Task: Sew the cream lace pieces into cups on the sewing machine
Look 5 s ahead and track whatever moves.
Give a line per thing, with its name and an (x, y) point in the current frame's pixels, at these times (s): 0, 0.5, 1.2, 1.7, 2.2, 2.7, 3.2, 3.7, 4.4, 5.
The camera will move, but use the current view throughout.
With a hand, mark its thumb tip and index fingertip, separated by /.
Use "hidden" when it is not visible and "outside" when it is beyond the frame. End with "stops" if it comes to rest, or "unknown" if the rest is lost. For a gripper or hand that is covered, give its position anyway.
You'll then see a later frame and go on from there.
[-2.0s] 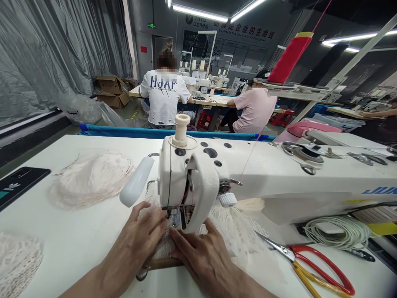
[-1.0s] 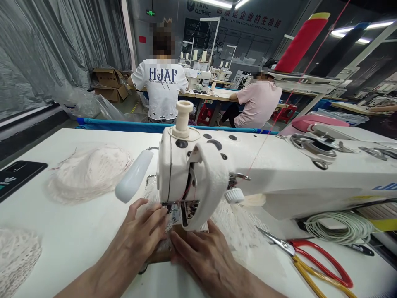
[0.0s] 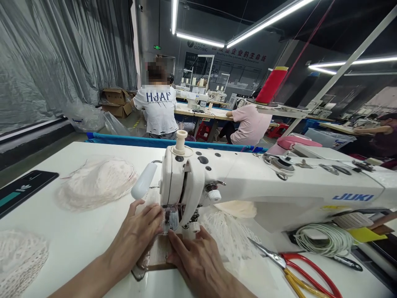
cream lace cup piece: (156, 222) (154, 251) (160, 228) (158, 230) (159, 230) (159, 229) (161, 224) (161, 226) (155, 221) (116, 273)
left hand: (162, 223)/(166, 230) (160, 248)/(163, 246) (170, 251)/(173, 241) (162, 250)/(167, 257) (162, 259)/(169, 252) (179, 272)/(177, 246) (174, 247)/(176, 228) (179, 270)/(175, 245) (174, 254)/(172, 234) outside/(118, 288)
right hand: (170, 250)/(170, 234) (165, 261)/(165, 240) (171, 250)/(176, 244) (170, 262)/(170, 244) (184, 251)/(176, 257) (180, 255)/(179, 259) (170, 249)/(177, 242) (172, 256)/(175, 240) (171, 254)/(174, 235) outside/(146, 280)

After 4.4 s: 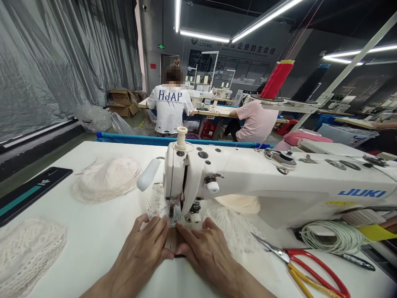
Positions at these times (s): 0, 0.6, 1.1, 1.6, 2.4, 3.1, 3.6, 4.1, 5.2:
cream lace cup piece: (160, 214) (126, 257) outside hidden hidden (137, 254) (142, 247) (134, 246) (126, 247)
left hand: (178, 244)/(176, 226) (105, 277)/(128, 270) outside unknown
right hand: (175, 244)/(178, 228) outside/(152, 264) outside unknown

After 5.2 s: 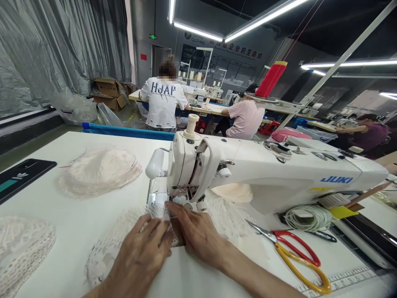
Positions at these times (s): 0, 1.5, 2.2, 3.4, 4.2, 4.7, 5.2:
cream lace cup piece: (127, 240) (141, 203) (142, 200) hidden (227, 223) stops
cream lace cup piece: (228, 217) (228, 217) (228, 217) (263, 256) outside outside (182, 277)
left hand: (164, 233)/(172, 235) (165, 217)/(176, 218) (163, 212)/(177, 212) unknown
right hand: (182, 226)/(168, 206) (185, 233)/(174, 226) (185, 230)/(173, 221) (290, 231)/(285, 239) outside/(175, 282) (176, 258)/(195, 267) (183, 226)/(191, 234)

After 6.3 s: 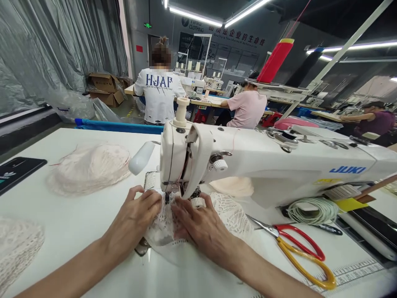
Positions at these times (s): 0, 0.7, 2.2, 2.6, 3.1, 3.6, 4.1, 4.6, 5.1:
cream lace cup piece: (166, 228) (176, 222) (171, 223) (172, 223) (167, 216) (167, 205) (166, 206) (164, 201) (162, 200)
left hand: (157, 205)/(167, 212) (169, 236)/(173, 231) (164, 253)/(170, 254) (163, 259)/(171, 255) (171, 250)/(175, 243) (168, 215)/(173, 209) (164, 219)/(164, 228) (161, 213)/(166, 217) (159, 203)/(166, 209)
right hand: (172, 232)/(173, 210) (191, 234)/(183, 240) (181, 262)/(192, 266) (178, 272)/(193, 268) (171, 297)/(181, 241) (167, 244)/(171, 202) (168, 263)/(176, 225) (175, 222)/(177, 220) (175, 211)/(177, 212)

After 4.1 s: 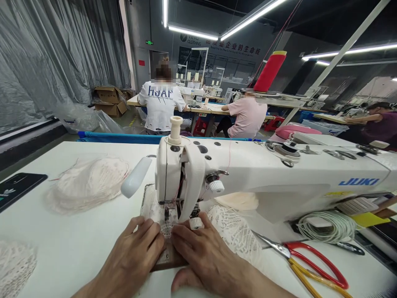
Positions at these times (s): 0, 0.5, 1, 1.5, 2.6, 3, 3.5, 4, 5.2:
cream lace cup piece: (164, 223) (162, 218) (160, 216) (159, 216) (158, 218) (159, 219) (160, 218) (159, 218) outside
left hand: (161, 239)/(162, 249) (159, 231)/(165, 236) (157, 221)/(164, 226) (158, 225)/(165, 231) (161, 227)/(169, 221) (153, 232)/(164, 234) (157, 236)/(166, 238) (150, 230)/(166, 228) (155, 252)/(175, 245)
right hand: (165, 294)/(175, 245) (174, 242)/(176, 239) (174, 229)/(177, 229) (177, 228)/(177, 236) (182, 232)/(176, 239) (182, 231)/(178, 241) (179, 235)/(179, 246) (174, 235)/(180, 241) (172, 272)/(165, 277)

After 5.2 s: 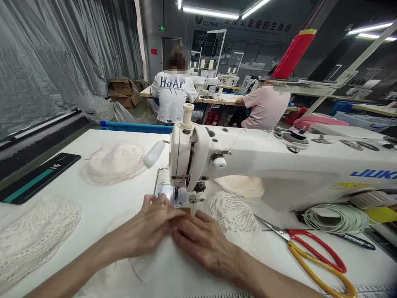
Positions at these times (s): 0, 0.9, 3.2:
cream lace cup piece: (130, 252) (130, 249) (148, 192)
left hand: (168, 218)/(184, 215) (163, 210)/(159, 214) unknown
right hand: (181, 232)/(176, 236) (181, 226)/(179, 231) (175, 225)/(177, 209)

